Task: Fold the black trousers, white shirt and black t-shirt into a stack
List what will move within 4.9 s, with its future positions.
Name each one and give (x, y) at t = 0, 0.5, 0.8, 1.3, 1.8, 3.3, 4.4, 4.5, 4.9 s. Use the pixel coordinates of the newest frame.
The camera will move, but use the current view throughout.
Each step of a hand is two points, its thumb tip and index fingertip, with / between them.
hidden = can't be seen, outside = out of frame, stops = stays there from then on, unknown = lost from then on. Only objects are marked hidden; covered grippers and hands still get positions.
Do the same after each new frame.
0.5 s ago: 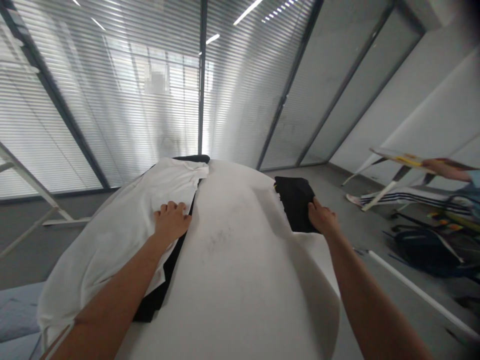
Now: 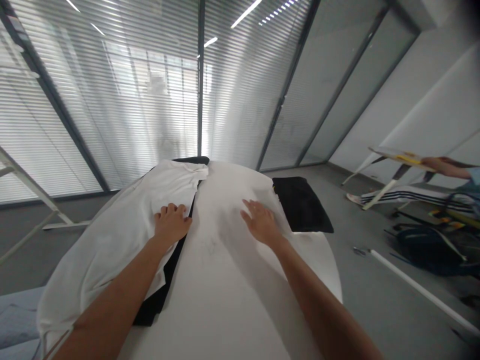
left hand: (188, 217)/(185, 210) (187, 218)/(185, 210) (186, 217)/(185, 211) (186, 216)/(185, 211) (186, 216)/(186, 211) (174, 210)/(172, 207) (152, 216)/(145, 217) (151, 215)/(146, 217) (153, 211)/(148, 214)
right hand: (246, 212)/(247, 201) (237, 224)/(235, 213) stops

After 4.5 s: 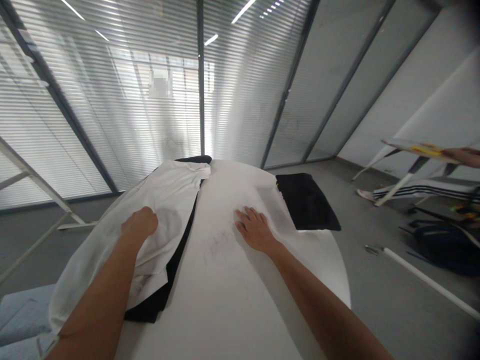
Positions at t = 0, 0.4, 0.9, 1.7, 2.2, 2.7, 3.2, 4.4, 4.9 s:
white shirt: (135, 237) (136, 236) (135, 238) (142, 239) (143, 230) (150, 226) (155, 221) (169, 214) (186, 225)
left hand: (154, 215)/(149, 217) (155, 211)/(150, 214) (168, 208)/(163, 210) (159, 214)/(148, 215) (188, 219)/(188, 208) (205, 223)/(208, 208) (190, 239)/(179, 246) (217, 240)/(220, 226) (206, 248)/(196, 247)
right hand: (239, 223)/(237, 211) (239, 223)/(237, 211) (238, 223)/(237, 212) (239, 223)/(237, 212) (238, 223)/(237, 211) (239, 223)/(237, 212) (238, 223)/(237, 212) (237, 219)/(236, 223) (265, 207)/(265, 209)

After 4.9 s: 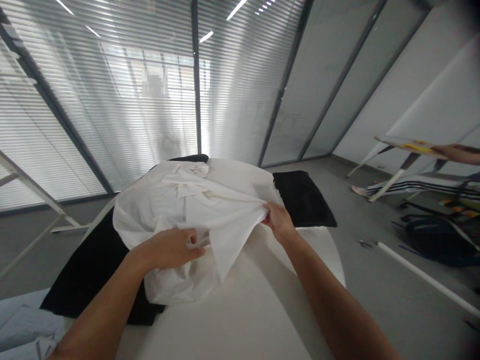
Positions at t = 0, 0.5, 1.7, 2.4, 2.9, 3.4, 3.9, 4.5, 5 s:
white shirt: (184, 225) (187, 226) (200, 245) (203, 252) (199, 248) (200, 241) stops
left hand: (205, 247)/(195, 247) (182, 243)/(167, 250) (147, 247)/(129, 271) (180, 204)/(171, 209) (187, 195)/(181, 197) (181, 195)/(179, 196) (181, 195)/(179, 196) (179, 194)/(179, 194) (159, 190)/(155, 190)
right hand: (264, 205)/(263, 207) (272, 208)/(268, 206) (258, 245)/(269, 256) (245, 222)/(245, 223) (199, 197)/(194, 188) (224, 181)/(221, 181) unknown

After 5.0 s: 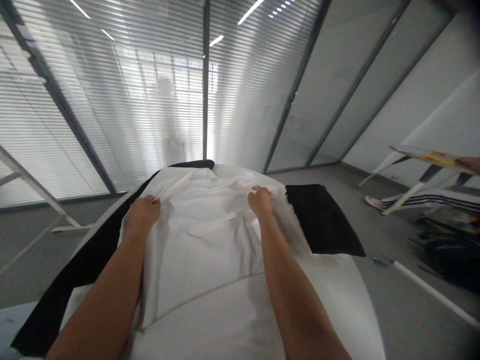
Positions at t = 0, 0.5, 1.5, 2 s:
white shirt: (204, 262) (200, 261) (205, 263) (206, 273)
left hand: (159, 200)/(154, 200) (124, 195)/(122, 187) (189, 208)/(184, 213) (210, 231)/(200, 238)
right hand: (254, 194)/(253, 188) (247, 201)/(251, 191) (225, 208)/(230, 209) (244, 222)/(248, 221)

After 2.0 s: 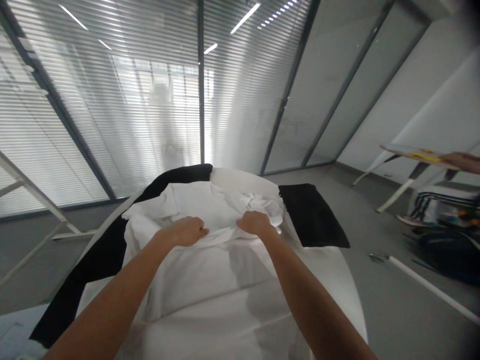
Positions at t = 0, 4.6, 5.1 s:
right hand: (240, 221)/(244, 220) (228, 208)/(234, 200) (229, 207)/(235, 199)

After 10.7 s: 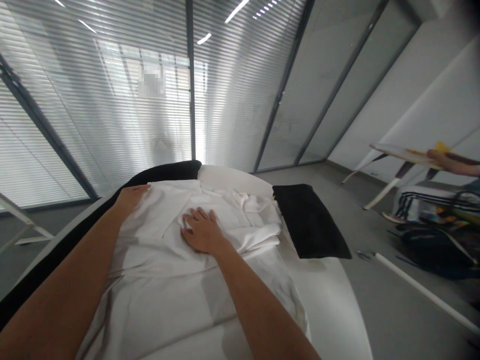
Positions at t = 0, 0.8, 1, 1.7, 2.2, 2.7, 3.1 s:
right hand: (183, 229)/(183, 216) (194, 222)/(188, 212) (194, 223)/(190, 213) (249, 204)/(255, 198) (247, 209)/(257, 203) (277, 187)/(279, 189) (255, 195)/(257, 192)

